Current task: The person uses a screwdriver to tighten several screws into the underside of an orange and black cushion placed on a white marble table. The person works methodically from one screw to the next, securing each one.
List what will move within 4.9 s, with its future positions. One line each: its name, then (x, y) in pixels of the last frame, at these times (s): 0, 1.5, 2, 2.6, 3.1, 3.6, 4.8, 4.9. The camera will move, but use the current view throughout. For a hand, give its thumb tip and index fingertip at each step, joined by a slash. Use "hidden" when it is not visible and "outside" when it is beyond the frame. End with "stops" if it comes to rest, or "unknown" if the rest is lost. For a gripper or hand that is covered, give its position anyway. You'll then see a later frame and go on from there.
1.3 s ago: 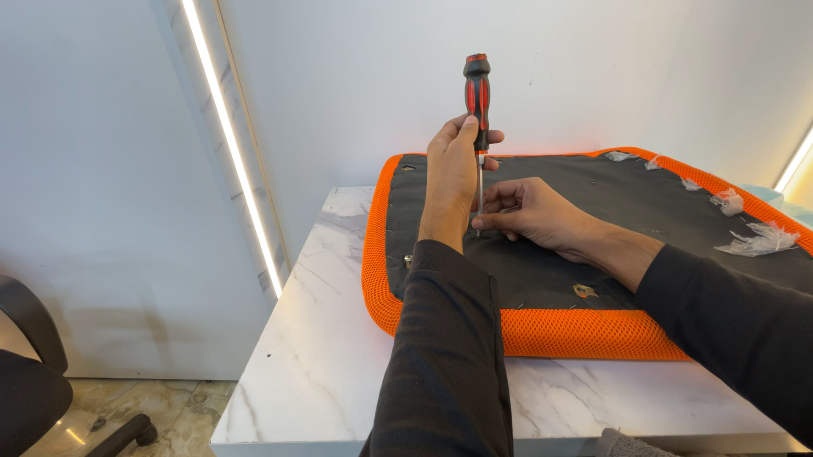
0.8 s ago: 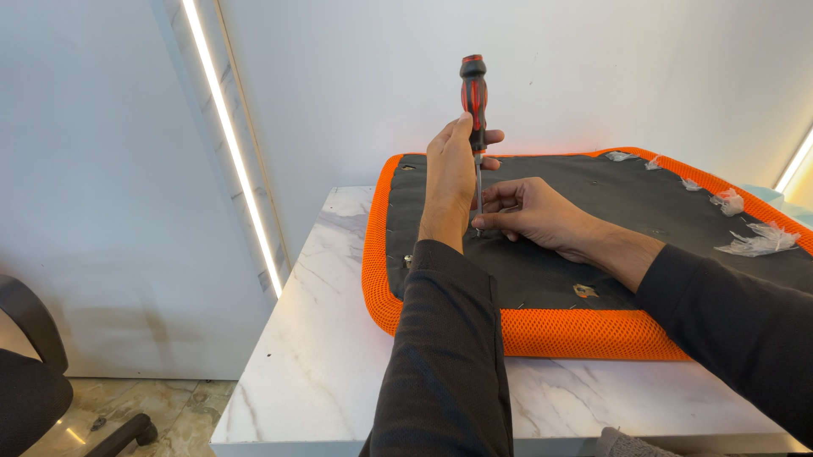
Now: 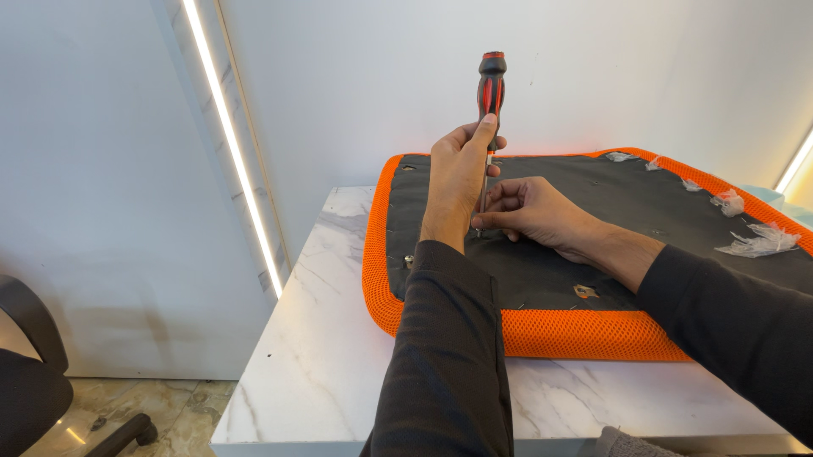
left hand: (493, 118)/(498, 131) (496, 125)/(483, 124) (498, 122)/(479, 123) (495, 125)/(479, 119) (497, 129)/(478, 121) (492, 124)/(484, 120) (479, 122)/(485, 121) (483, 122)/(492, 117)

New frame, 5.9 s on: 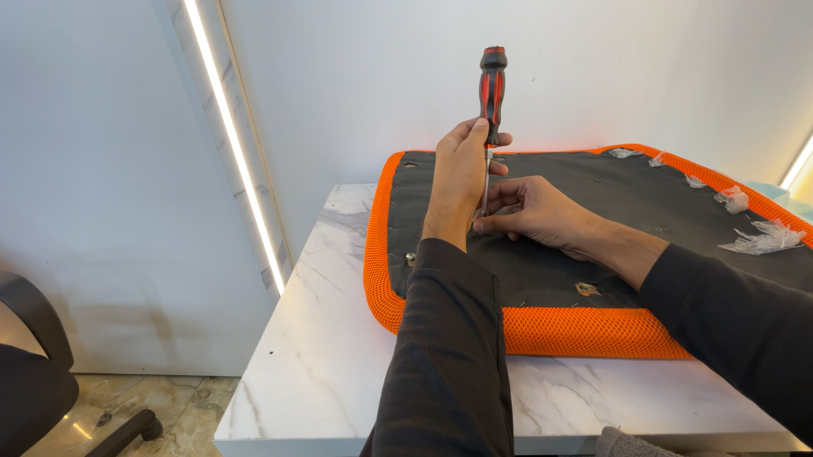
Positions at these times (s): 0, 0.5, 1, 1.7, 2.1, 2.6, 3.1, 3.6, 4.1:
red and black screwdriver: (490, 129) (486, 129) (458, 125) (436, 139) (454, 148) (464, 152) stops
left hand: (483, 120)/(496, 123) (489, 123)/(497, 127) (465, 114)/(461, 119) (439, 135)/(444, 153) (457, 147)/(454, 168) (464, 154)/(468, 176) (465, 156)/(477, 180) stops

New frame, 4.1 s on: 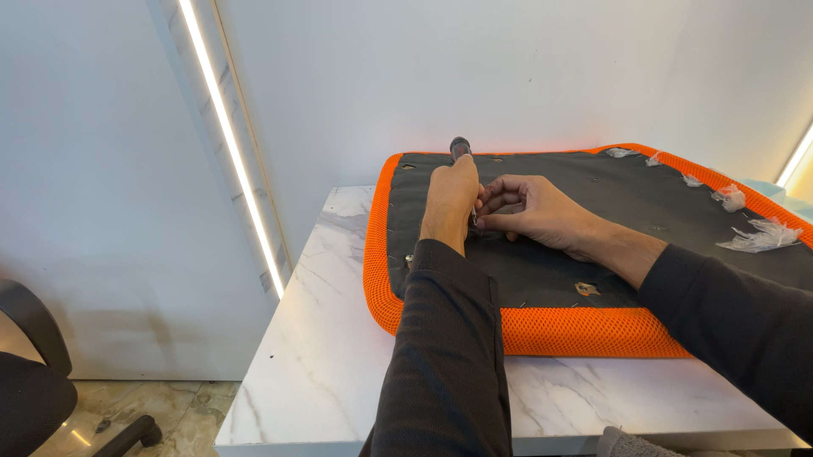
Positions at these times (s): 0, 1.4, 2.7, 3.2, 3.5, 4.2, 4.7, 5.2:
red and black screwdriver: (461, 152) (463, 151) (461, 150) (461, 149) (463, 150) (464, 150) (465, 142) (513, 126)
left hand: (461, 157)/(478, 185) (465, 155)/(474, 180) (464, 152)/(473, 178) (464, 153)/(466, 173) (466, 154)/(465, 173) (466, 155)/(468, 173) (466, 143)/(478, 161) (508, 120)/(513, 128)
right hand: (482, 222)/(480, 210) (480, 221)/(483, 208) (483, 220)/(479, 207) (480, 220)/(483, 209) (485, 218)/(489, 206) (483, 216)/(485, 208) (480, 204)/(489, 200) (505, 168)/(506, 158)

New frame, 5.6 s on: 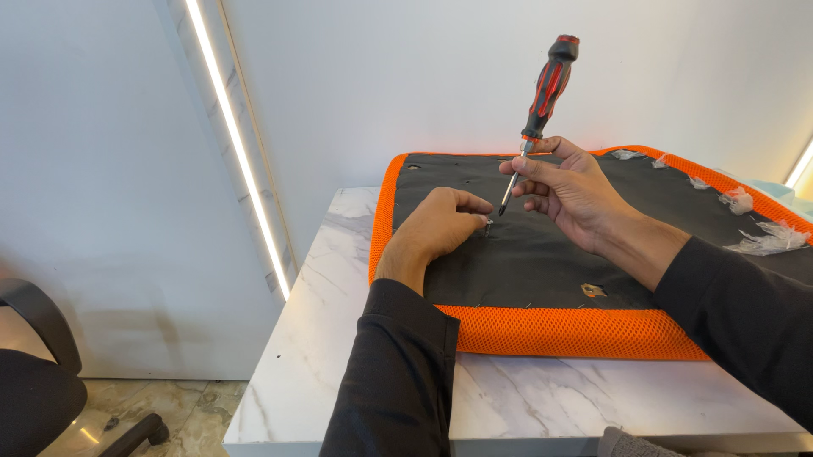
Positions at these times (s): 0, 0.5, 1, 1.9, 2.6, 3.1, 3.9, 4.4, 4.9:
red and black screwdriver: (536, 123) (524, 130) (517, 130) (490, 166) (492, 186) (495, 184) (500, 184) (499, 187) (490, 209)
left hand: (482, 223)/(485, 212) (486, 227)/(486, 218) (499, 230)/(481, 222) (502, 238)/(487, 226) (501, 238)/(479, 225) (498, 237)/(482, 225) (501, 237)/(481, 227) (502, 235)/(484, 227) (500, 231)/(475, 226)
right hand: (519, 160)/(526, 152) (507, 170)/(514, 160) (507, 169)/(507, 163) (506, 189)/(502, 183) (499, 205)/(502, 198) (503, 206)/(506, 199) (507, 207)/(510, 200) (506, 208)/(509, 203) (520, 225)/(528, 222)

